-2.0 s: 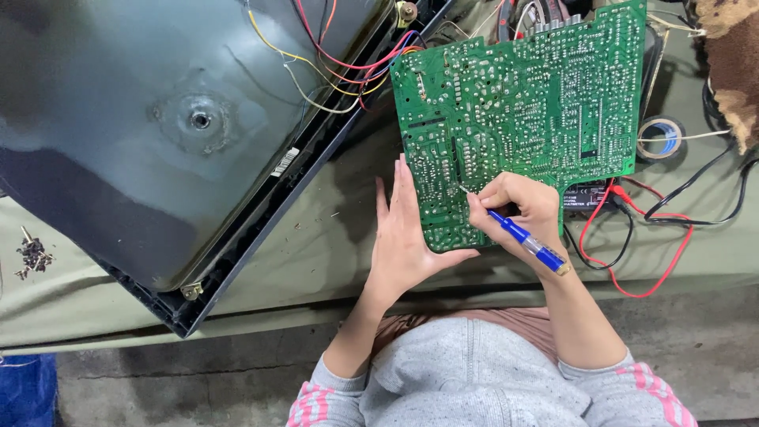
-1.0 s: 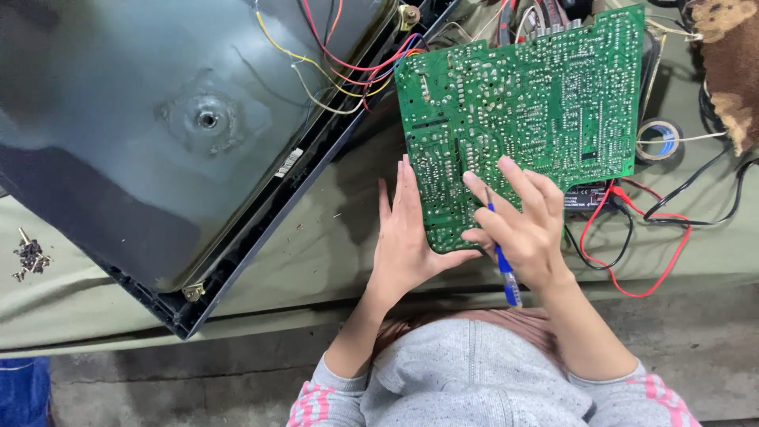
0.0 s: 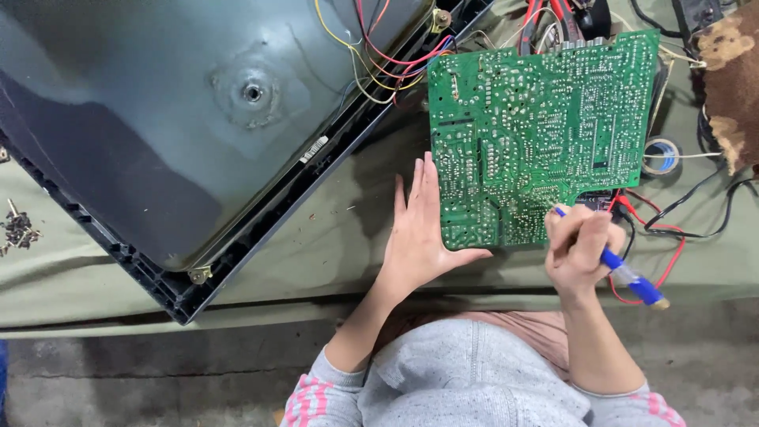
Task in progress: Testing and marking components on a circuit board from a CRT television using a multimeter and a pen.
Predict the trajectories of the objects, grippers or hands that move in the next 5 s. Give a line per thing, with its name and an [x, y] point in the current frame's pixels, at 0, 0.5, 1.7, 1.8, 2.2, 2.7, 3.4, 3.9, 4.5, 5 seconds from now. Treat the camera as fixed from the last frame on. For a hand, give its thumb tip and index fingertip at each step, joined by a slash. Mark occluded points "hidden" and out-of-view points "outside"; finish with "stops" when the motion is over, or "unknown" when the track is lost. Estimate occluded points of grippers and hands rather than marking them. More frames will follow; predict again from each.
blue pen-style tester screwdriver: [608, 257] [531, 243] [522, 236] [534, 240] [736, 214] [757, 145] [734, 179] stops
left hand: [493, 256]/[431, 165] [492, 252]/[427, 174] [493, 249]/[434, 172] [495, 250]/[435, 169] [503, 248]/[439, 172] [511, 253]/[447, 182] [519, 251]/[457, 181] [513, 253]/[453, 182] [576, 276]/[581, 251] [618, 262]/[616, 266]
right hand: [601, 215]/[564, 252] [510, 205]/[507, 205] [490, 207]/[501, 207] [502, 207]/[512, 209] [727, 178]/[741, 174] [747, 153]/[732, 190] [593, 287]/[606, 285] [634, 249]/[700, 254] [696, 248]/[708, 246] [626, 206]/[630, 208]

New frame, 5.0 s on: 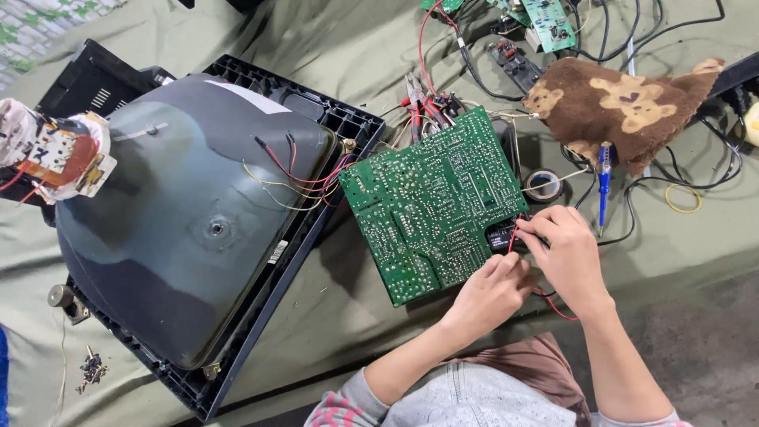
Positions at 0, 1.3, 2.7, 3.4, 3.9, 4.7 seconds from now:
red multimeter probe: hidden [505, 238] [490, 218] [491, 225] [491, 221] [487, 234]
left hand: [527, 278]/[528, 282] [529, 288]/[524, 297] [476, 330]/[494, 320] [506, 355]/[526, 343] [460, 273]/[473, 258] [440, 266]/[455, 249]
right hand: [520, 231]/[523, 231] [514, 208]/[515, 198] [529, 218]/[519, 214] [506, 247]/[492, 234] [482, 266]/[482, 238] [519, 286]/[518, 279]

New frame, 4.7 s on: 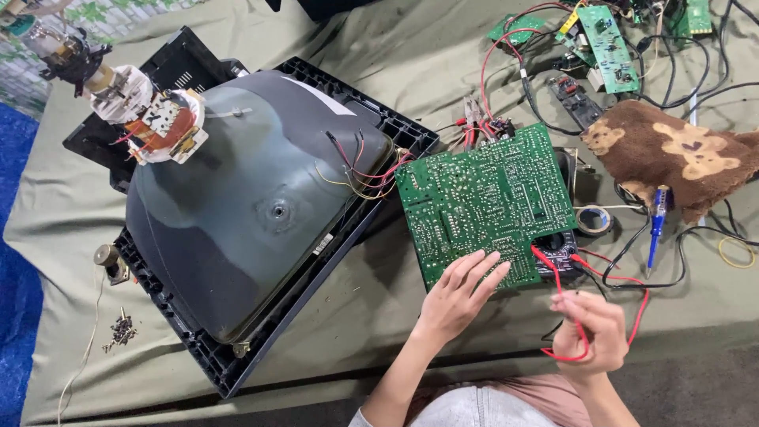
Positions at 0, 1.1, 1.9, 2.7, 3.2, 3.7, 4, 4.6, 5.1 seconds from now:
black digital multimeter: [556, 251] [556, 251] [550, 253] [556, 255] [558, 256] [568, 262] [613, 275] [638, 274] [590, 262]
red multimeter probe: [541, 255] [542, 265] [519, 283] [542, 300] [521, 291] [528, 293] [535, 291] [632, 317] [395, 327]
left hand: [487, 280]/[506, 265] [553, 292]/[570, 303] [524, 293]/[526, 290] [546, 302]/[538, 300] [527, 301]/[528, 290] [532, 311]/[533, 311] [541, 310]/[541, 309] [608, 326]/[601, 322] [432, 319]/[442, 323]
right hand: [570, 310]/[569, 304] [571, 325]/[593, 272] [560, 253]/[571, 257] [563, 253]/[574, 272] [575, 251]/[582, 268] [554, 284]/[586, 250] [586, 291]/[639, 268] [617, 289]/[663, 268] [564, 270]/[610, 248]

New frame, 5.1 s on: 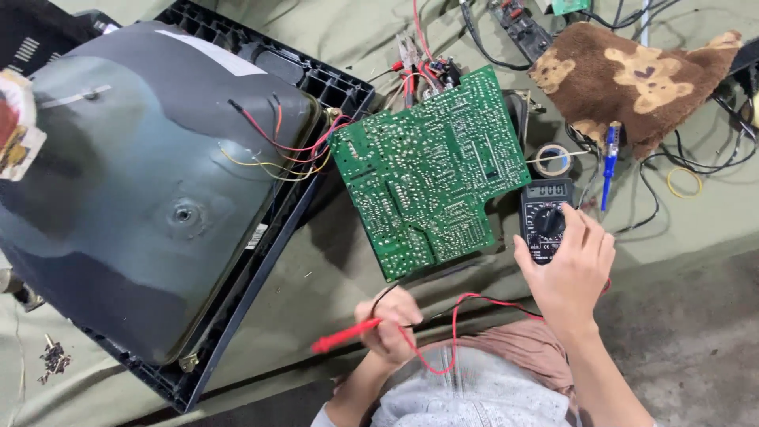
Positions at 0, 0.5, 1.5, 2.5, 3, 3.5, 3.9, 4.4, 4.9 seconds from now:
large green circuit board: [429, 171] [435, 172] [442, 162] [439, 169] stops
red multimeter probe: [344, 336] [325, 293] [338, 220] [385, 287] [409, 315] [379, 335] [391, 377] [354, 366] [355, 341]
black multimeter probe: hidden hidden hidden [364, 223] [364, 223] [385, 282] [394, 298] [529, 272] [489, 292]
left hand: [384, 319]/[397, 320] [353, 263]/[360, 250] [353, 196]/[336, 168] [420, 276]/[418, 262] [435, 328]/[428, 285] [382, 334]/[403, 320] [403, 373]/[421, 350] [372, 372]/[349, 352] [383, 358]/[368, 353]
right hand: [521, 234]/[567, 207] [461, 250]/[476, 222] [454, 251]/[478, 204] [433, 309]/[428, 285] [428, 313]/[417, 302] [424, 272]/[382, 279] [406, 264]/[391, 276] [512, 227]/[521, 229] [444, 250]/[449, 280]

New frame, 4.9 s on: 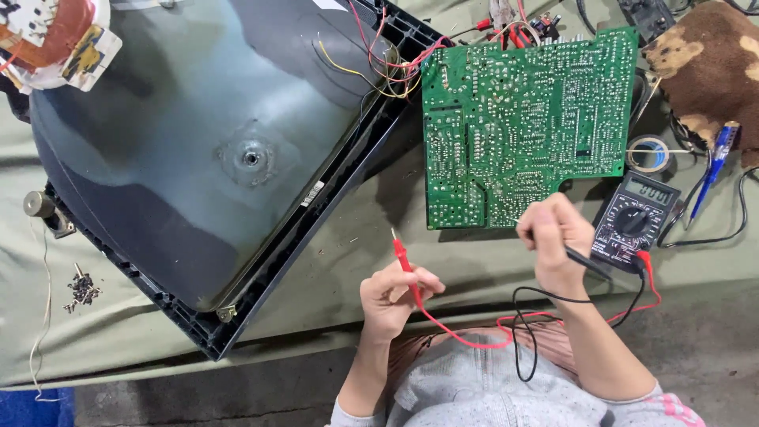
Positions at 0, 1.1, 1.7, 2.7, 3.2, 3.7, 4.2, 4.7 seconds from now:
red multimeter probe: [406, 264] [436, 216] stops
black multimeter probe: [576, 256] [521, 243] [511, 236] stops
left hand: [428, 291]/[419, 280] [440, 215]/[446, 216] [434, 213]/[438, 215] [435, 213]/[439, 215] [436, 216]/[440, 215] [437, 215]/[441, 214] stops
right hand: [539, 199]/[528, 234] [498, 214]/[513, 246] [487, 206]/[502, 236] [489, 204]/[502, 236] stops

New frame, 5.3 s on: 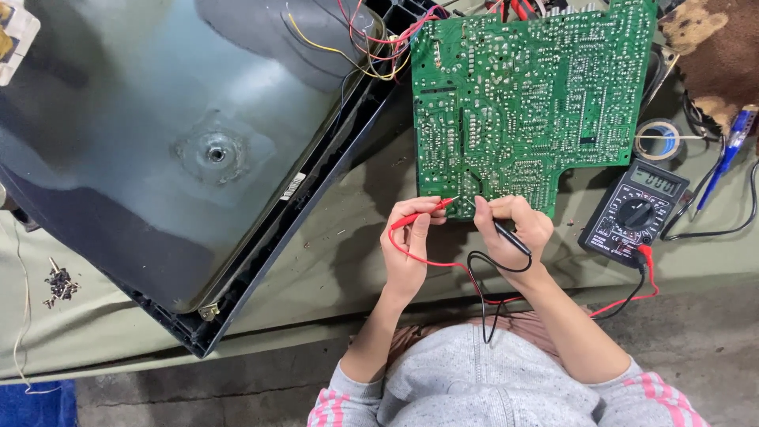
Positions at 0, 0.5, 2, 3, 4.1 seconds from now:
black multimeter probe: [505, 232] [504, 232] [489, 225] stops
right hand: [478, 195]/[494, 223] [477, 196]/[492, 222] [472, 205]/[479, 214] stops

